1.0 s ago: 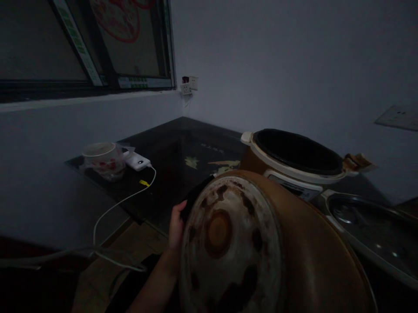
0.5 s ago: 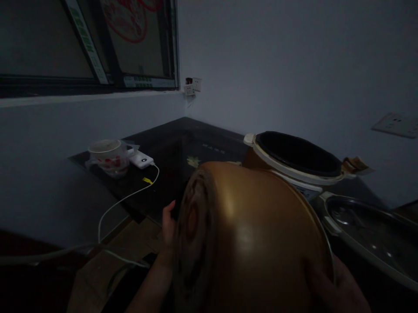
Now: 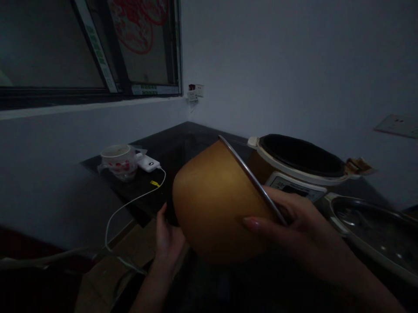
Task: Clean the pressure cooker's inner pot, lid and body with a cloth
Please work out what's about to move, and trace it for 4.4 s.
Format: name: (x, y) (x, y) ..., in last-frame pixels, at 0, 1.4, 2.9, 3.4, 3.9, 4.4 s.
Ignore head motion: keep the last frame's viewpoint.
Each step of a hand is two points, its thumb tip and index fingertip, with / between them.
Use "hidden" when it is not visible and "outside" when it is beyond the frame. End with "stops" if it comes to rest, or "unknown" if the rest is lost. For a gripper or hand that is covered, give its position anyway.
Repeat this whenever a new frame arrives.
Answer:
copper-colored inner pot: (225, 202) (203, 178) (207, 186) (207, 186) (202, 182) (202, 182)
black cloth with white trim: (171, 214) (173, 212) (177, 220) (154, 220) (205, 232) (332, 284)
left hand: (173, 206)/(179, 201) (164, 209)/(170, 194) (168, 219)/(176, 206) (142, 223)/(149, 205) (185, 225)/(191, 209) (314, 280)/(311, 252)
right hand: (241, 218)/(235, 216) (210, 199)/(205, 197) (216, 210)/(210, 209) (215, 214)/(208, 208) (235, 255)/(221, 218) (330, 289)/(319, 262)

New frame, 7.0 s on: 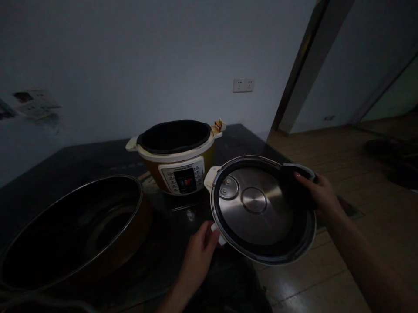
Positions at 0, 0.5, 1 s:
black cloth with white trim: (297, 184) (287, 185) (283, 186)
round pressure cooker lid: (260, 207) (249, 207) (247, 206)
left hand: (221, 229)/(223, 229) (212, 229)/(214, 225) (213, 229)/(213, 227)
right hand: (292, 174)/(293, 174) (283, 175)/(283, 173) (279, 175)/(280, 174)

